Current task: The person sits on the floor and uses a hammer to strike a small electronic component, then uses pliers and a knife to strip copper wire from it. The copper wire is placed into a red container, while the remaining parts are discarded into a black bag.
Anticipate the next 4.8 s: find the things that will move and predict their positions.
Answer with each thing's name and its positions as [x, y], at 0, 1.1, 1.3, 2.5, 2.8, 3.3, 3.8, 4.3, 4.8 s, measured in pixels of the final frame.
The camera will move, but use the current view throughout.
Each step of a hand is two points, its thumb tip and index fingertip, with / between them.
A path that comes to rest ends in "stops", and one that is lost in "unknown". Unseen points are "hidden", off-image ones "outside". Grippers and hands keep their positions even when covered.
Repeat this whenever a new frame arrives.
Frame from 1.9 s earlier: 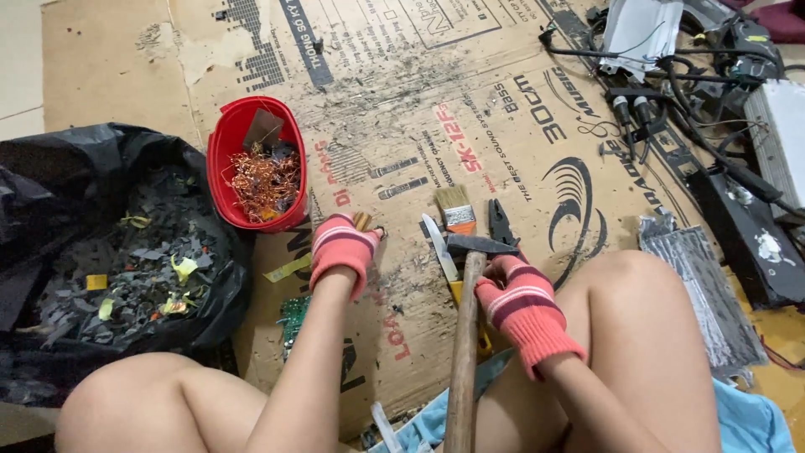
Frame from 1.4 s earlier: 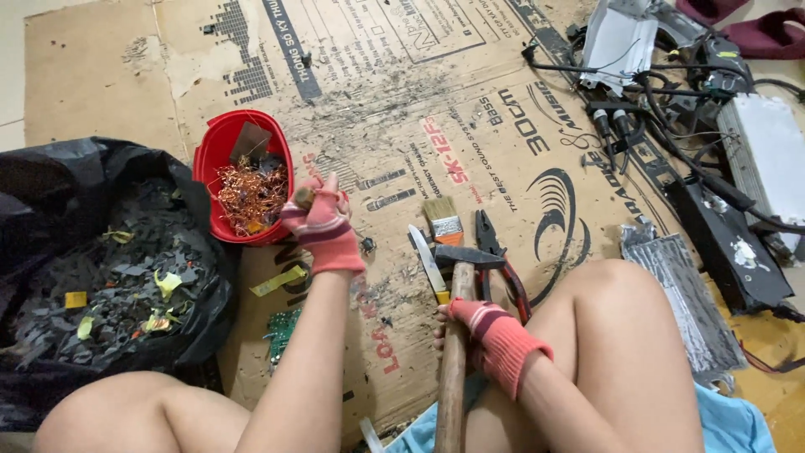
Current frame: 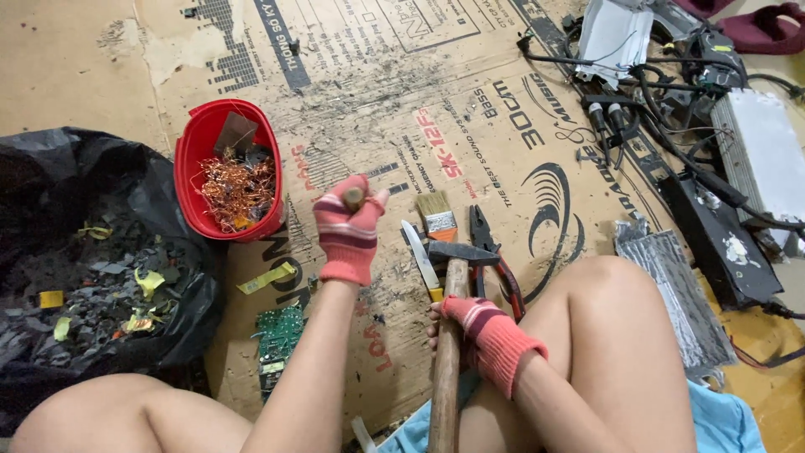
wooden-handled hammer: [449, 340] [458, 304] [449, 232] [478, 274] [506, 309] [511, 305] [525, 363] stops
screwdriver with wrapped amber handle: [353, 201] [355, 198] [359, 202] [363, 213] [295, 208] [230, 251] [294, 287] hidden hidden
small copper-wound electronic component: [371, 335] [371, 335] [371, 335] [371, 335] [371, 335] [371, 335] [372, 343] [422, 352] [590, 367]
left hand: [382, 193]/[372, 184] [384, 187]/[377, 187] [386, 181]/[378, 190] [381, 197]/[380, 198] [326, 181]/[310, 181] [264, 228]/[258, 238] [319, 291]/[282, 266] [402, 329]/[392, 309] [558, 334]/[527, 292]
right hand: [440, 306]/[436, 310] [425, 257]/[377, 174] [406, 166]/[388, 109] [434, 193]/[382, 122] [462, 252]/[462, 185] [475, 297]/[466, 254] [377, 355]/[380, 323] [413, 366]/[410, 331] [577, 398]/[584, 345]

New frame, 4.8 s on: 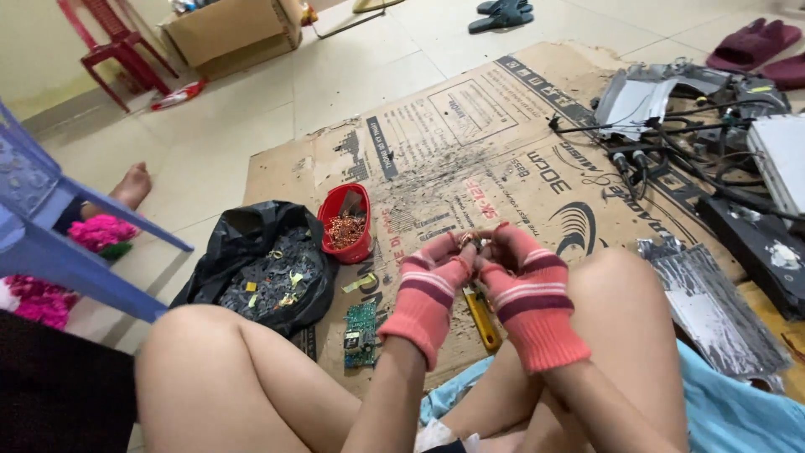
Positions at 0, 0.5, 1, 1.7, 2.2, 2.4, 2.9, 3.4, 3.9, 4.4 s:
wooden-handled hammer: [516, 308] [516, 308] [516, 308] [516, 308] [500, 295] stops
screwdriver with wrapped amber handle: hidden hidden hidden hidden [405, 270] [405, 270] [394, 292] [340, 242] [361, 241] [361, 237]
small copper-wound electronic component: [479, 245] [483, 240] [466, 238] [418, 276] hidden hidden hidden [357, 232] stops
left hand: [474, 240]/[472, 231] [482, 243]/[473, 235] [463, 246]/[460, 228] [410, 272]/[399, 258] [393, 263]/[388, 259] [403, 269]/[397, 264] [432, 270]/[412, 264] [357, 225]/[354, 235] [377, 231]/[373, 233] [376, 224]/[370, 227]
right hand: [470, 259]/[478, 237] [492, 256]/[499, 218] [475, 241]/[479, 231] [424, 266]/[425, 263] [472, 290]/[481, 267] [475, 289]/[489, 263] [474, 297]/[492, 280] [481, 293]/[501, 281] stops

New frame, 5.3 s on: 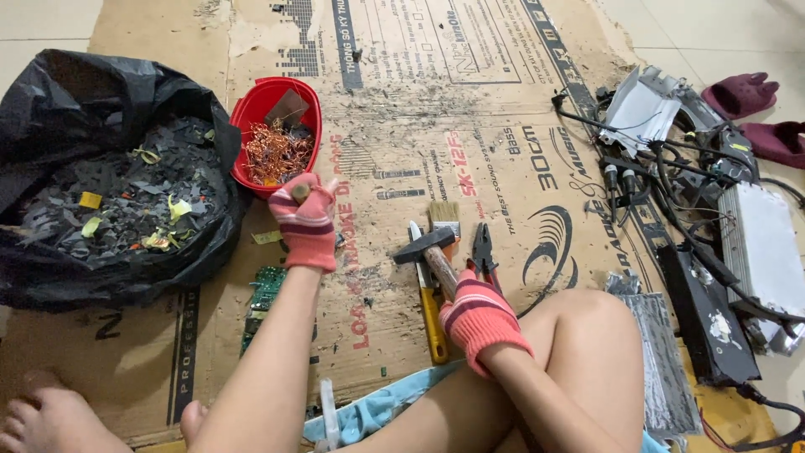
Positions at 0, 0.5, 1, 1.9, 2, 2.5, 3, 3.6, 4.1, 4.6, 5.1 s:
wooden-handled hammer: [469, 311] [440, 271] [421, 289] [528, 363] [530, 359] [452, 349] [436, 378] stops
screwdriver with wrapped amber handle: [303, 196] [319, 198] [328, 193] [327, 290] [328, 292] [335, 306] stops
left hand: [329, 187]/[324, 191] [338, 190]/[335, 194] [335, 179]/[336, 186] [338, 254]/[330, 256] [369, 266]/[361, 265] [428, 290]/[421, 279] [466, 285]/[462, 273] [488, 284]/[488, 285] [459, 294]/[467, 292] [418, 279]/[428, 294] [469, 298]/[473, 304]
right hand: [451, 306]/[464, 294] [409, 242]/[408, 211] [386, 240]/[358, 192] [509, 294]/[506, 264] [508, 290]/[502, 263] [489, 268]/[486, 261] [526, 252]/[480, 206] [526, 253]/[498, 233] [526, 263]/[510, 245] [521, 254]/[509, 253] [535, 264]/[515, 260]

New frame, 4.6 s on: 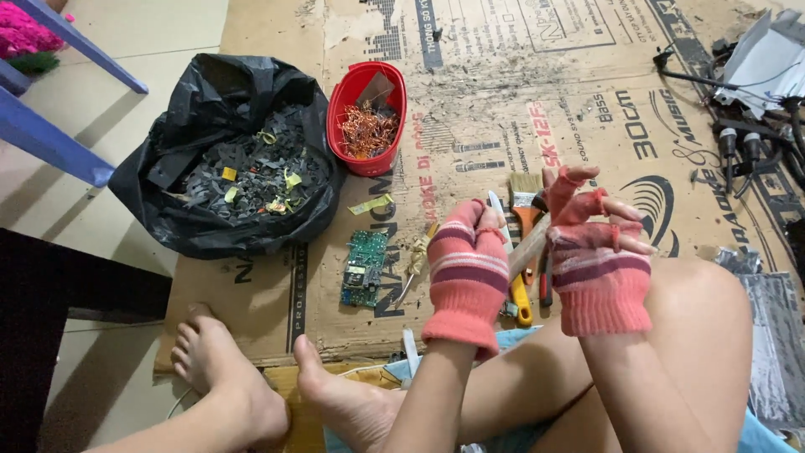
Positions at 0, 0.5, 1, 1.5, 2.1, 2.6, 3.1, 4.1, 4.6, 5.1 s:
small copper-wound electronic component: [508, 310] [508, 310] [508, 310] [509, 285] [511, 252] [496, 256] [485, 248] [479, 225] [478, 230] [482, 233]
left hand: [498, 214]/[507, 227] [550, 234]/[553, 239] [483, 273]/[486, 270] [506, 297]/[510, 292] [493, 236]/[493, 245] [494, 243]/[493, 250] [476, 230]/[474, 236] [478, 223]/[481, 211] [473, 228]/[471, 228] [479, 233]/[481, 230]
right hand: [609, 194]/[595, 194] [623, 199]/[600, 197] [604, 221]/[578, 217] [577, 236]/[575, 231] [527, 250]/[528, 240] [495, 264]/[499, 249] [510, 236]/[511, 239] [506, 221]/[503, 217] [488, 233]/[495, 244] [498, 238]/[497, 246]

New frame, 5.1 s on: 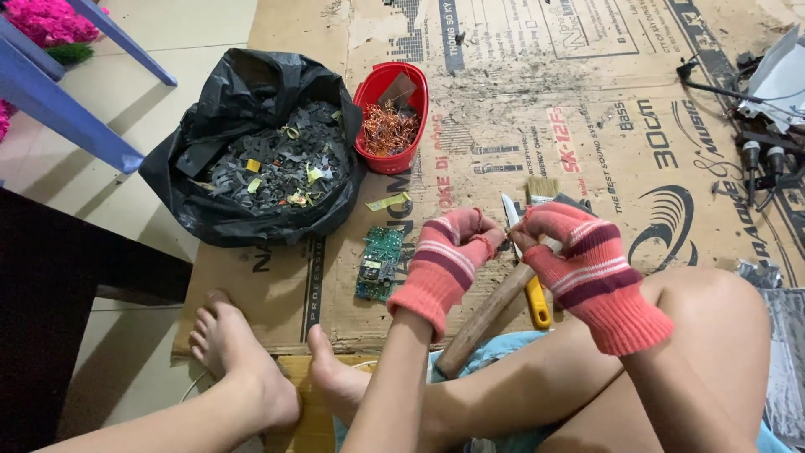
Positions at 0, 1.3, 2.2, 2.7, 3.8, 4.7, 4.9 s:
small copper-wound electronic component: [502, 234] [501, 221] [515, 243] [524, 247] [394, 228] hidden hidden
left hand: [500, 234]/[501, 231] [508, 222]/[507, 208] [520, 218]/[492, 229] [514, 243]/[500, 234] [400, 223]/[401, 230] [319, 151]/[313, 161] [240, 142]/[230, 149]
right hand: [520, 239]/[519, 247] [524, 222]/[527, 210] [514, 242]/[513, 242] [537, 243]/[535, 254] [483, 242]/[479, 236] [584, 243]/[570, 233] [567, 228]/[561, 220]

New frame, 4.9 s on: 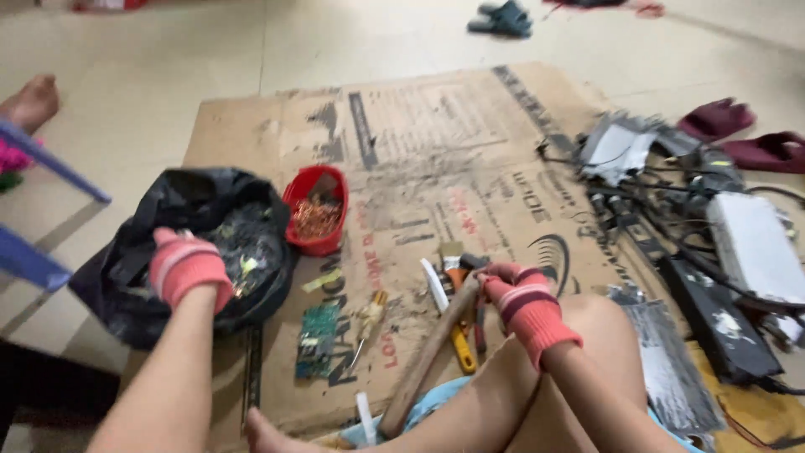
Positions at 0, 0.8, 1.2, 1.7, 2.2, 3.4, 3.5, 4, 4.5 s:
small copper-wound electronic component: hidden [309, 227] [400, 307] [411, 334] [412, 322] [474, 295] [464, 295] [437, 272] [395, 251]
left hand: [188, 239]/[177, 246] [325, 229]/[316, 232] [413, 313]/[407, 306] [411, 335]/[405, 326] [405, 329]/[403, 319] [323, 307]/[329, 308] [315, 292]/[320, 294] [312, 231]/[304, 216] [405, 272]/[389, 243]
right hand: [482, 285]/[478, 278] [454, 297]/[449, 294] [447, 308]/[442, 309] [415, 326]/[413, 328] [410, 327]/[409, 334] [484, 289]/[471, 297] [474, 293]/[464, 300] [443, 276]/[440, 272] [409, 250]/[392, 249]

